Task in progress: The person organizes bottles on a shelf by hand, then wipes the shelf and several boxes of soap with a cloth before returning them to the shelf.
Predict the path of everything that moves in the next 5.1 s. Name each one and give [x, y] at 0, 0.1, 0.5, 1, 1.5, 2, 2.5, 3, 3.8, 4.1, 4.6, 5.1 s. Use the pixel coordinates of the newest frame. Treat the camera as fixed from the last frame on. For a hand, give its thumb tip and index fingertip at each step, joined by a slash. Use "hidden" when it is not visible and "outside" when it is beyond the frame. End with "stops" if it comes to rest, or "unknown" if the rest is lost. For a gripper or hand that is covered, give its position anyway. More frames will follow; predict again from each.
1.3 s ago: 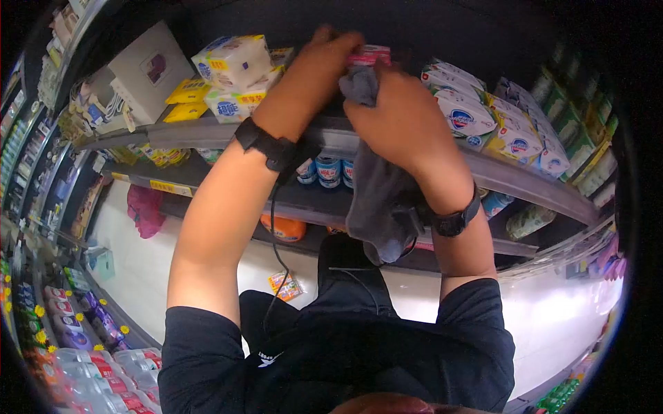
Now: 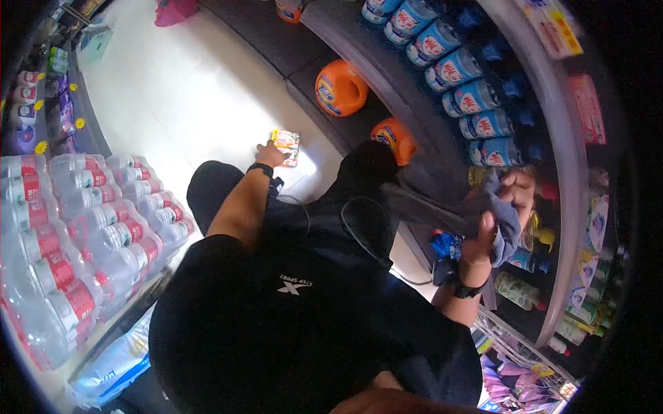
gray cloth: [471, 207] [432, 199] [371, 182] [328, 129] [364, 153] [410, 93] [403, 207] [382, 189] [593, 221] [582, 217] [583, 211] [547, 192]
orange and yellow soap pack: [285, 147] [285, 147] [287, 144] [300, 145] [331, 122] [367, 152] [419, 135] [409, 168] hidden [593, 88] [602, 105] hidden
left hand: [290, 158]/[269, 143] [291, 162]/[265, 152] [297, 161]/[269, 143] [305, 144]/[312, 125] [341, 173]/[302, 67] [398, 208]/[405, 128] [400, 174]/[462, 133] [429, 230]/[482, 140] unknown
right hand: [478, 214]/[497, 197] [492, 216]/[497, 192] [423, 175]/[406, 170] [343, 162]/[329, 116] [385, 120]/[337, 96] [441, 125]/[392, 96] [470, 145]/[432, 108] [443, 125]/[407, 116] [584, 222]/[598, 213] [585, 219]/[598, 214] [586, 223]/[598, 212] [585, 191]/[601, 190]

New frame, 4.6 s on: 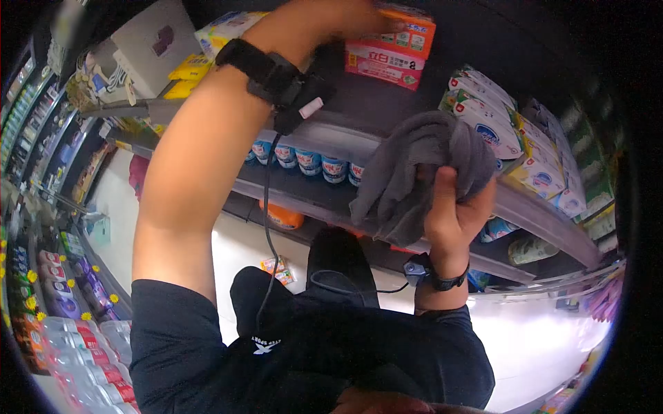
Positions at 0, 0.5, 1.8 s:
gray cloth: [420, 166] [377, 193] [237, 268]
orange and yellow soap pack: [277, 270] [277, 270] [233, 259]
left hand: [382, 27]/[368, 10] [204, 209]/[204, 213] [190, 279]/[202, 237]
right hand: [434, 171]/[453, 136] [395, 154]/[416, 122] [242, 275]/[241, 256]

